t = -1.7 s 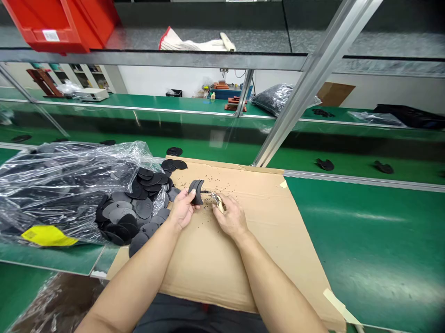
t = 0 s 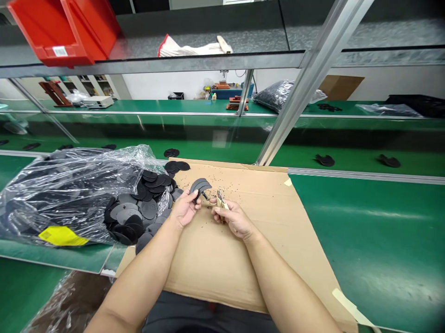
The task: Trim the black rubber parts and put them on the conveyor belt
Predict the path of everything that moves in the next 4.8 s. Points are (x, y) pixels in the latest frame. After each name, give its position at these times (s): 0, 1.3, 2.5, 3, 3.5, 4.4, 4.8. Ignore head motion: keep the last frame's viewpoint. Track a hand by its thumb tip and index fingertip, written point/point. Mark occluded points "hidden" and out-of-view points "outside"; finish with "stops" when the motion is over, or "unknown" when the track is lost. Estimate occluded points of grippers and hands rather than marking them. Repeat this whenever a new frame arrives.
small cutting pliers with cream handles: (221, 202) (208, 212) (176, 189) (180, 186) (195, 189) (225, 195) (226, 196)
curved black rubber part: (200, 187) (197, 204) hidden (209, 210) (200, 190) (203, 197) (203, 199)
flat black rubber disc: hidden hidden hidden (177, 192) (187, 193) (208, 195) (208, 196)
left hand: (200, 192)/(193, 191) (202, 195)/(202, 194) unknown
right hand: (215, 208)/(211, 202) (213, 217)/(207, 207) (180, 192)/(179, 188) (178, 194)/(181, 191) unknown

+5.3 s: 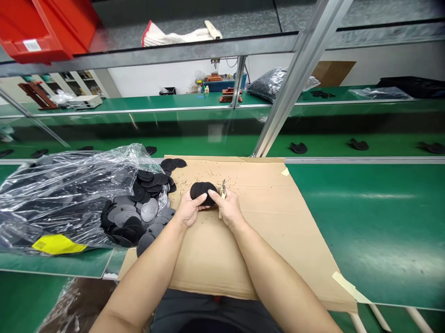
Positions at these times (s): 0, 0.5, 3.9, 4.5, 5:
small cutting pliers with cream handles: (223, 191) (215, 200) (232, 187) (215, 196) (213, 198)
curved black rubber part: (201, 194) (200, 194) (179, 151) stops
curved black rubber part: hidden hidden (210, 188) (193, 190) (192, 192)
left hand: (207, 194)/(205, 187) (201, 189)/(204, 189) (210, 186)/(206, 186) (199, 184)/(193, 178) (198, 185)/(193, 180)
right hand: (209, 191)/(213, 193) (207, 198)/(204, 193) (226, 184)/(225, 182) (212, 198)/(211, 198) (210, 200)/(208, 198)

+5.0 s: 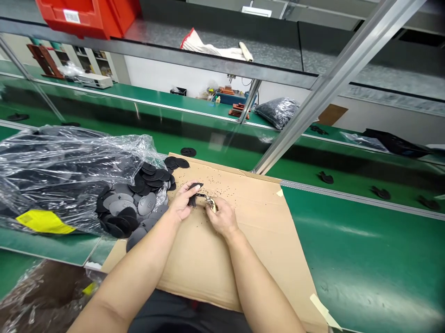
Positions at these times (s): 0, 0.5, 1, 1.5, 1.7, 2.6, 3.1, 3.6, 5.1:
small cutting pliers with cream handles: (211, 203) (211, 203) (218, 201) (204, 213) (205, 211) (205, 210) (221, 201) (231, 198) hidden
curved black rubber part: (194, 193) (193, 192) (194, 193) (203, 190) (195, 193) (196, 202) (194, 195) (201, 190) (215, 193)
left hand: (202, 188)/(196, 182) (201, 187)/(195, 181) (201, 187)/(196, 181) (201, 188)/(196, 183) (197, 185)/(194, 182) (203, 193)/(203, 190) (197, 186)/(196, 183) (196, 186)/(192, 181) (211, 194)/(207, 186)
right hand: (209, 205)/(207, 203) (213, 207)/(210, 206) (211, 202)/(211, 201) (200, 213)/(196, 206) (202, 212)/(197, 203) (210, 215)/(206, 216) (216, 201)/(213, 200) (224, 194)/(223, 192) (149, 210)/(137, 195)

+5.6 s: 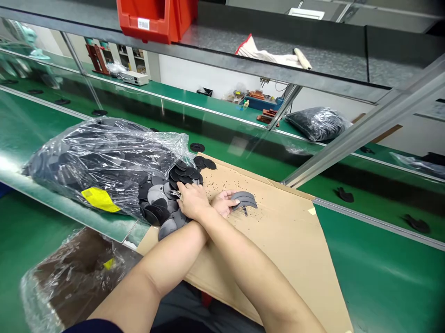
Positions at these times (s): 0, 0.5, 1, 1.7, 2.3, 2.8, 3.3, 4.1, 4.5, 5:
small cutting pliers with cream handles: (178, 194) (179, 195) (250, 202) (259, 210) (262, 209) (257, 210) (255, 210) (255, 214) stops
curved black rubber part: (243, 199) (246, 200) (234, 196) (216, 191) (219, 196) (225, 203) (224, 204) (225, 203) (226, 201) (226, 199)
flat black rubber disc: hidden hidden (240, 185) (242, 202) (246, 203) (240, 203) (239, 203) (240, 201) hidden hidden
right hand: (178, 199)/(178, 183) (174, 203)/(175, 184) (249, 182)/(241, 177) (246, 207)/(251, 199) (253, 203)/(254, 202) (247, 204)/(248, 203) (245, 205)/(244, 203) (245, 206)/(244, 207) (245, 210)/(241, 203) (244, 210)/(240, 204)

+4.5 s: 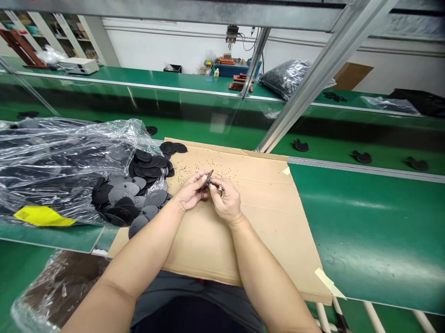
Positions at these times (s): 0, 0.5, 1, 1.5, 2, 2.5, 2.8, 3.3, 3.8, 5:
small cutting pliers with cream handles: (220, 191) (219, 190) (234, 184) (232, 185) (228, 186) (228, 186) (227, 185) (225, 185) (226, 185) (222, 185)
curved black rubber part: (207, 181) (206, 180) (199, 154) (198, 135) stops
heap of grey and black rubber discs: (148, 212) (148, 212) (148, 212) (148, 212) (152, 211) (176, 189) (176, 189) (177, 189) (165, 193) (165, 193)
left hand: (207, 177)/(210, 172) (207, 178)/(208, 172) (208, 151)/(204, 141) (201, 145)/(198, 135) (150, 230)/(140, 196) (190, 195)/(183, 180) (187, 186)/(174, 171) (194, 184)/(187, 174) (219, 196)/(218, 177) (224, 209)/(219, 176)
right hand: (212, 187)/(207, 181) (211, 187)/(206, 182) (228, 177)/(226, 176) (226, 177)/(223, 178) (220, 179)/(219, 179) (220, 180)/(219, 179) (218, 180)/(217, 179) (216, 180)/(215, 179) (217, 180)/(216, 181) (213, 183)/(213, 183)

